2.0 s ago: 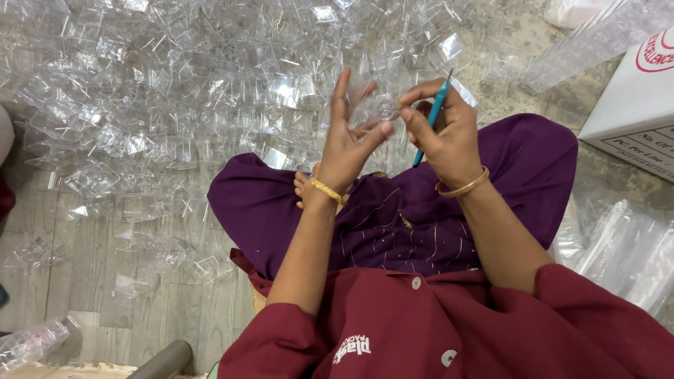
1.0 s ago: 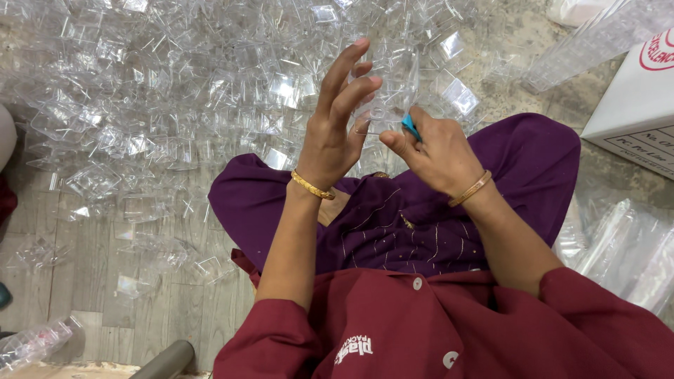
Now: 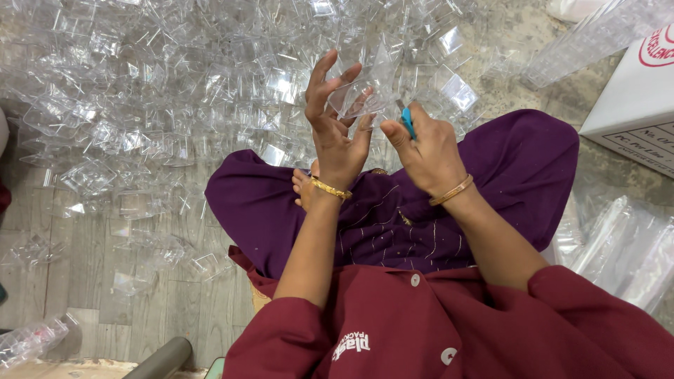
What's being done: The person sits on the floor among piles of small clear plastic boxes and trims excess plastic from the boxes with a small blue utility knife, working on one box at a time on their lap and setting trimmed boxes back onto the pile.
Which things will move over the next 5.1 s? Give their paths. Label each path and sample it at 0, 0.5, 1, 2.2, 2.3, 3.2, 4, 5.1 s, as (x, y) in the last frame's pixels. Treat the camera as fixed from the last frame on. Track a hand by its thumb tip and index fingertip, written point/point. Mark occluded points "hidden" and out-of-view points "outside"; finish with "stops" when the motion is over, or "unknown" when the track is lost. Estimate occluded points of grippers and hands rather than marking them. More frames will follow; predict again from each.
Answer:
small blue utility knife: (408, 120) (434, 105) (415, 121) (397, 135) (397, 135) (395, 143) (388, 135) (402, 184)
small clear plastic box: (364, 93) (373, 103) (371, 104) (354, 115) (353, 116) (342, 122) (335, 122) (343, 126)
left hand: (378, 114)/(338, 81) (377, 120)/(350, 77) (360, 124)/(346, 81) (368, 128)/(336, 92) (370, 128)/(334, 91) (354, 127)/(320, 83) (341, 138)/(329, 84) (328, 121)/(324, 81)
right hand: (384, 124)/(410, 135) (396, 117)/(419, 79) (369, 145)/(401, 79) (360, 151)/(388, 94) (361, 149)/(386, 94) (364, 140)/(368, 114) (363, 163)/(394, 152) (379, 142)/(394, 170)

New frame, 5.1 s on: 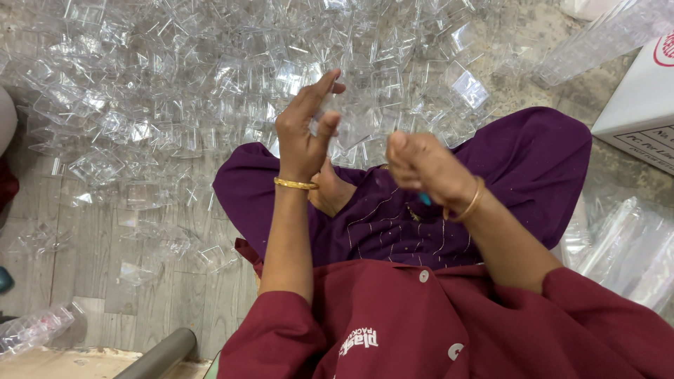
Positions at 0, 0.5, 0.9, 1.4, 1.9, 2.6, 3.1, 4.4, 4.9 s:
small blue utility knife: (413, 179) (404, 148) (403, 135) (389, 119) (352, 182) (394, 139) (414, 132) (417, 125) (408, 116)
small clear plastic box: (356, 118) (359, 142) (366, 103) (340, 112) (337, 111) (347, 132) (355, 141) (360, 106) (348, 108)
left hand: (342, 113)/(338, 72) (327, 112)/(362, 117) (346, 103)/(341, 75) (283, 88)/(327, 80) (276, 90)/(319, 82) (324, 96)/(356, 114) (318, 95)/(360, 109) (334, 91)/(337, 63) (332, 118)/(335, 65)
right hand: (391, 136)/(405, 165) (389, 120)/(383, 126) (388, 107)/(388, 114) (392, 123)/(379, 121) (357, 180)/(363, 179) (393, 139)/(375, 104) (385, 138)/(390, 119) (384, 120)/(380, 94) (400, 123)/(394, 94)

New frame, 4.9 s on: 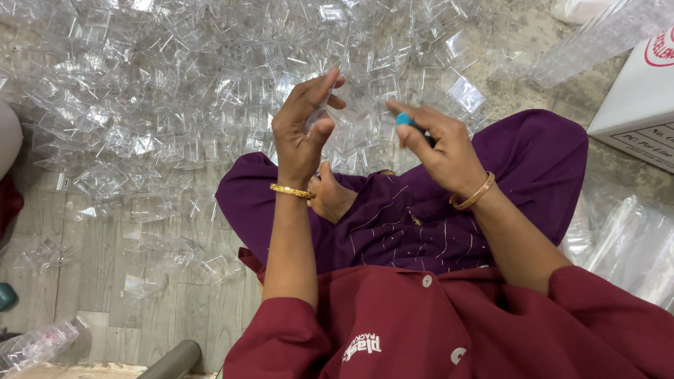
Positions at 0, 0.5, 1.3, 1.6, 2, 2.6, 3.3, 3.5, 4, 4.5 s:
small blue utility knife: (406, 122) (389, 142) (528, 70) (518, 64) (451, 91) (427, 93) (387, 141) (394, 131) (397, 122) (420, 130)
small clear plastic box: (348, 116) (348, 118) (508, 59) (504, 64) (514, 60) stops
small clear plastic box: (465, 95) (465, 95) (465, 95) (465, 95) (459, 90) (390, 65) hidden hidden hidden hidden
small clear plastic box: hidden hidden hidden hidden hidden hidden (329, 98) (336, 107) (353, 130) (366, 117)
left hand: (332, 126)/(334, 74) (346, 131)/(341, 78) (343, 114)/(335, 93) (328, 118)/(327, 102) (331, 118)/(335, 105) (350, 119)/(346, 103) (313, 114)/(316, 99) (309, 116)/(325, 104) (320, 119)/(353, 109) (333, 117)/(347, 79)
right hand: (399, 128)/(392, 101) (386, 149)/(376, 136) (520, 82)/(513, 69) (528, 68)/(524, 58) (452, 102)/(455, 65) (410, 119)/(428, 63) (380, 158)/(381, 114) (382, 141)/(384, 114) (372, 130)/(375, 98) (388, 129)/(392, 94)

